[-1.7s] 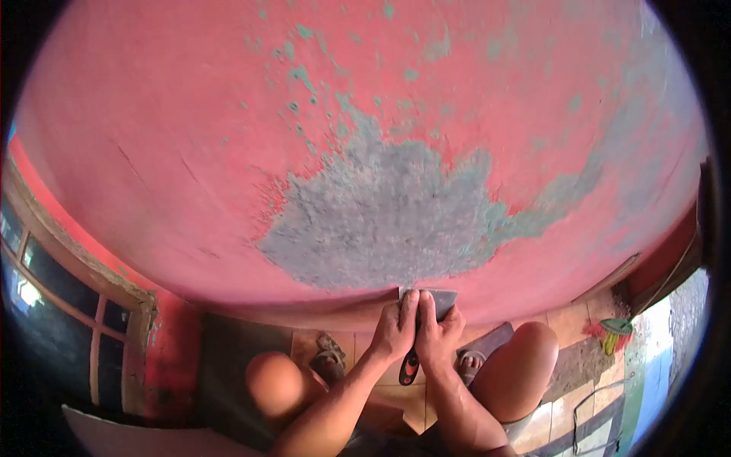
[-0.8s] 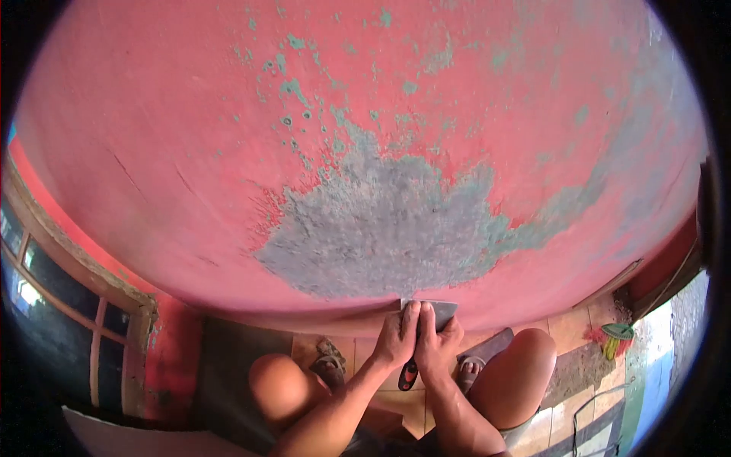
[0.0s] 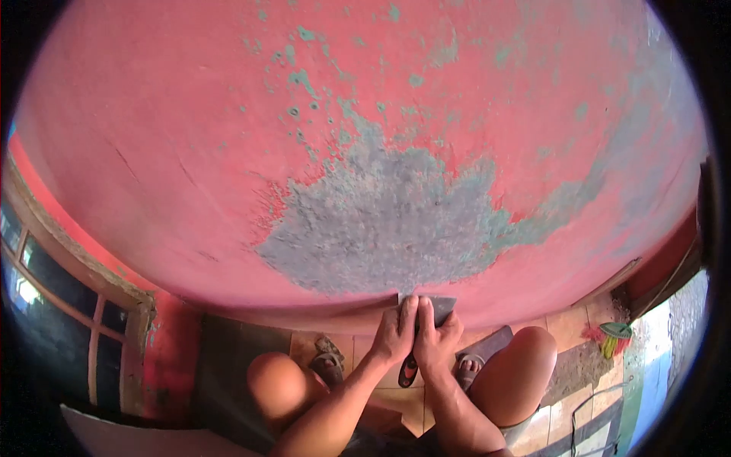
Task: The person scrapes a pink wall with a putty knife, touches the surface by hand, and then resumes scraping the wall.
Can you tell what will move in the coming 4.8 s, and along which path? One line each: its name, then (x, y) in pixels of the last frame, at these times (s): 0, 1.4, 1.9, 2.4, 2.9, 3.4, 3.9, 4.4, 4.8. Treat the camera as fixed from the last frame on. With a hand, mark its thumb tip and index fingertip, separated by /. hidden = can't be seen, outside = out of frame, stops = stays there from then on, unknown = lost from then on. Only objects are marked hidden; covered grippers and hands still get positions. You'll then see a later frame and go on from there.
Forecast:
right hand: (428, 299)/(424, 304) (423, 299)/(419, 304) (420, 295)/(410, 296) (421, 302)/(414, 303) stops

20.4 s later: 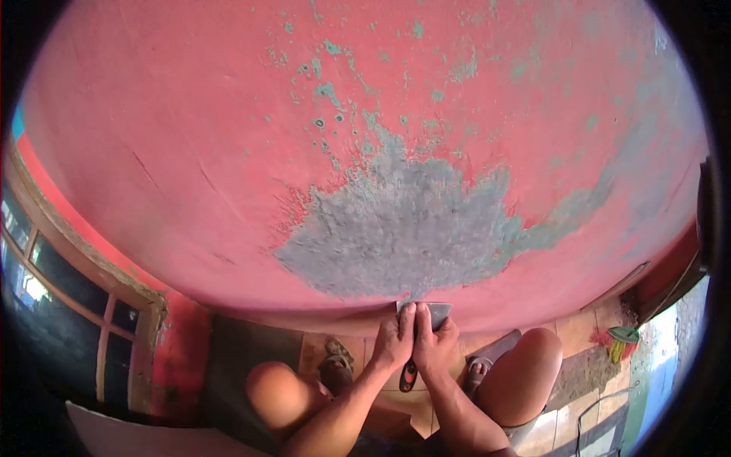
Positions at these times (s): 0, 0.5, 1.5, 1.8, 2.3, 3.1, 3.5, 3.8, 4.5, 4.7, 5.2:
putty knife with black and red handle: (435, 314) (441, 314) (440, 314) (441, 313) (441, 313) (445, 315) (449, 308) (446, 311) stops

